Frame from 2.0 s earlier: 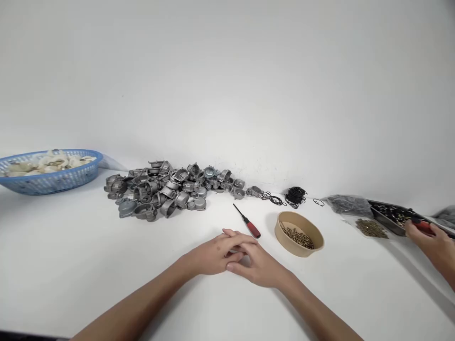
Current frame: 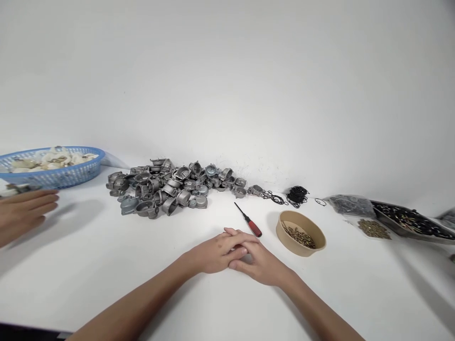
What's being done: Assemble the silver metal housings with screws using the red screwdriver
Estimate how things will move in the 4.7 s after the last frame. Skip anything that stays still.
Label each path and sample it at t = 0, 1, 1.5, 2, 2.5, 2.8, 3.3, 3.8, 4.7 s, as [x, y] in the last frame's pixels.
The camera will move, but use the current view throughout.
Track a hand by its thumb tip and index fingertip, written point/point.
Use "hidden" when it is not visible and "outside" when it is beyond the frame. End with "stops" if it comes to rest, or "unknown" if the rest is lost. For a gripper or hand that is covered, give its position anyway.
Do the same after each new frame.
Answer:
silver metal housing body: [23, 189] [23, 189] [23, 189] [141, 239] [238, 243] [229, 239] stops
silver metal housing cover: [183, 198] [183, 198] [183, 198] [183, 198] [183, 198] [183, 198] [182, 197] [199, 198] [243, 222]
left hand: [246, 249]/[258, 241] [230, 245]/[251, 235] [138, 199]/[138, 189] [140, 246]/[153, 222] [225, 251]/[232, 223] [213, 224]/[220, 201] [176, 200]/[192, 193] [206, 202]/[202, 189] [243, 241]/[238, 209]
right hand: [229, 265]/[221, 244] [236, 247]/[228, 224] [238, 252]/[222, 241] [234, 255]/[219, 243] [236, 251]/[226, 230] [236, 247]/[226, 232] [236, 241]/[229, 224] [238, 239]/[233, 220] [255, 220]/[254, 212]

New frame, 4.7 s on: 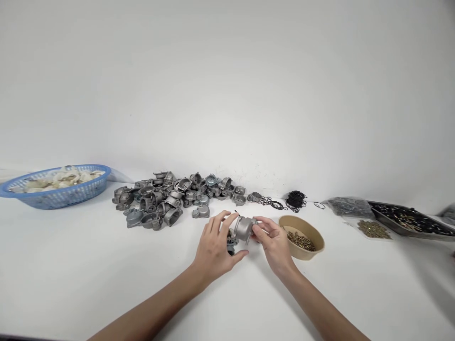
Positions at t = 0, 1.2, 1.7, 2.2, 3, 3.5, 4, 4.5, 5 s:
red-handled screwdriver: [237, 213] [237, 213] [237, 213] [237, 213] [237, 213] [237, 213] [237, 213] [237, 213] [250, 227]
silver metal housing body: [232, 243] [243, 256] [239, 251] [236, 247] [240, 250] stops
silver metal housing cover: [243, 228] [247, 238] [242, 243] [239, 238] stops
small brass screw: hidden hidden hidden hidden [246, 243] [241, 253] [231, 244] stops
small brass screw: hidden hidden hidden hidden [246, 244] [243, 254] [248, 231] [247, 233] hidden
left hand: [244, 247]/[237, 216] [239, 262]/[238, 217] [238, 260]/[239, 220] [234, 254]/[237, 218] [235, 240]/[236, 238] [242, 257]/[241, 252] [232, 244]/[232, 244] stops
right hand: [254, 226]/[254, 218] [245, 225]/[241, 218] [270, 214]/[266, 215] [298, 239]/[296, 239] [251, 244]/[244, 247] [246, 252]/[242, 253] [250, 232]/[249, 227] [251, 234]/[248, 229] [259, 228]/[254, 226]

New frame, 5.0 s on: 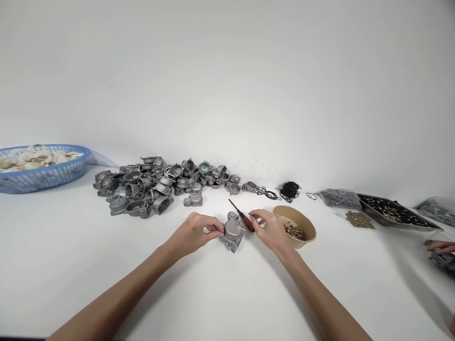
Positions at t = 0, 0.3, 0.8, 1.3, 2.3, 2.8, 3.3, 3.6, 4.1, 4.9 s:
red-handled screwdriver: [243, 217] [243, 215] [264, 204] [268, 203] [270, 217] [263, 219] [260, 225] [260, 221] [262, 220] [263, 227]
silver metal housing body: [232, 242] [232, 240] [227, 239] [227, 239] [217, 233] [218, 237] stops
silver metal housing cover: [233, 227] [233, 227] [234, 230] [234, 232] [226, 231] [227, 234] [227, 232] [228, 233] stops
left hand: [222, 232]/[223, 235] [228, 242]/[227, 232] [235, 250]/[235, 222] [235, 249]/[238, 226] [227, 244]/[226, 229] [229, 248]/[228, 229] [229, 246]/[226, 227] [229, 246]/[226, 228] [229, 247]/[226, 229] [227, 250]/[226, 231]
right hand: [252, 217]/[248, 215] [250, 224]/[246, 221] [271, 205]/[269, 202] [275, 203]/[273, 200] [283, 205]/[279, 203] [274, 208]/[272, 206] [269, 214]/[266, 211] [272, 212]/[269, 209] [273, 210]/[270, 208] [273, 214]/[273, 220]

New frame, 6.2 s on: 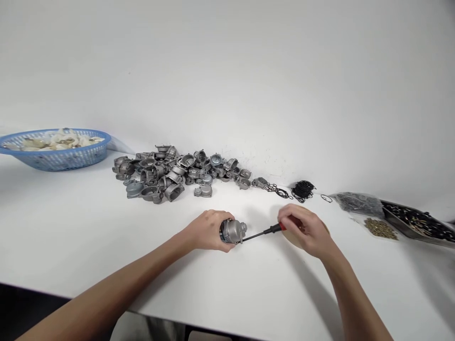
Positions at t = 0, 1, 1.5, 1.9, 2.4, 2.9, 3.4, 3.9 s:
red-handled screwdriver: [274, 228] [274, 229] [272, 227] [270, 227] [285, 213] [274, 216] [271, 215] [267, 216]
silver metal housing body: [225, 231] [225, 231] [223, 228] [222, 226] [223, 225] [223, 227] [224, 223] [221, 221]
silver metal housing cover: [235, 231] [235, 231] [233, 230] [232, 228] [234, 227] [235, 228] [235, 225] [231, 221]
left hand: [232, 246]/[235, 225] [233, 245]/[235, 225] [233, 244]/[233, 222] [231, 245]/[231, 219] [233, 240]/[235, 220] [232, 241]/[237, 219] [232, 236]/[233, 216] [227, 227]/[229, 214]
right hand: [284, 218]/[284, 225] [283, 220]/[280, 220] [280, 224]/[275, 218] [280, 226]/[280, 223] [299, 209]/[297, 210] [284, 213]/[283, 214] [280, 220]/[277, 213] [277, 217]/[271, 212]

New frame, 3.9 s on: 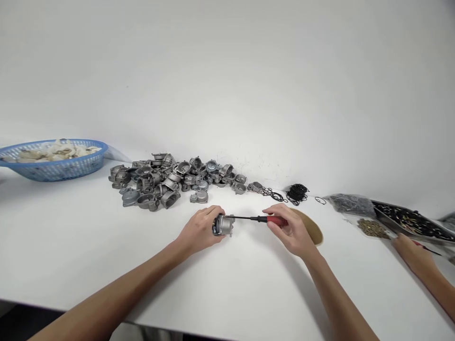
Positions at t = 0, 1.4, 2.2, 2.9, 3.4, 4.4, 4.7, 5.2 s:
red-handled screwdriver: [261, 219] [258, 223] [257, 218] [256, 222] [256, 223] [251, 218] stops
silver metal housing body: [217, 225] [215, 220] [212, 215] [212, 219] [211, 213] [218, 219] [234, 235] [339, 216]
silver metal housing cover: [226, 225] [224, 217] [221, 212] [220, 217] [220, 212] [229, 216] [245, 233] [343, 208]
left hand: [222, 231]/[225, 219] [215, 222]/[224, 210] [210, 216]/[222, 206] [208, 218]/[225, 211] [207, 214]/[225, 209] [227, 224]/[227, 207] [229, 235]/[242, 223] [222, 234]/[226, 235]
right hand: [270, 220]/[265, 215] [261, 226]/[258, 216] [262, 222]/[261, 217] [263, 219]/[262, 228] [263, 221]/[266, 229] [247, 221]/[246, 211] [230, 242]/[243, 211] [327, 210]/[353, 204]

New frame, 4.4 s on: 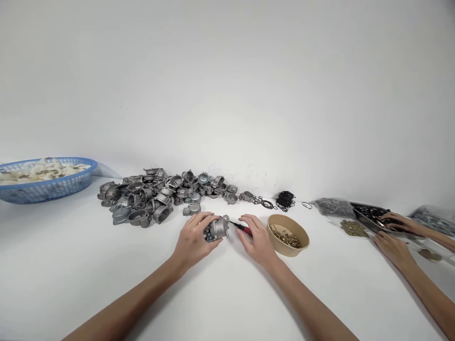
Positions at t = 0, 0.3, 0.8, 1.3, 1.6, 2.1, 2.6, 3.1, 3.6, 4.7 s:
red-handled screwdriver: [241, 227] [239, 224] [239, 224] [239, 224] [239, 224] [239, 224] [234, 222] [239, 225] [227, 233] [227, 246]
silver metal housing body: [211, 231] [226, 245] [322, 220] [323, 232] stops
silver metal housing cover: [221, 227] [236, 242] [324, 212] [325, 223] stops
left hand: [220, 235]/[219, 218] [221, 246]/[233, 233] [216, 246]/[219, 246] [216, 250]/[220, 251] [216, 251]/[221, 253] [216, 246]/[219, 248] [211, 248]/[198, 248] [209, 242]/[193, 243] [220, 252]/[221, 254] [217, 249]/[225, 242]
right hand: [238, 231]/[237, 221] [222, 253]/[234, 221] [311, 215]/[332, 207] [314, 222]/[329, 215] [313, 222]/[331, 214] [321, 205]/[320, 204] [243, 234]/[236, 223] [249, 230]/[242, 221] [234, 232]/[235, 229] [236, 242]/[232, 241]

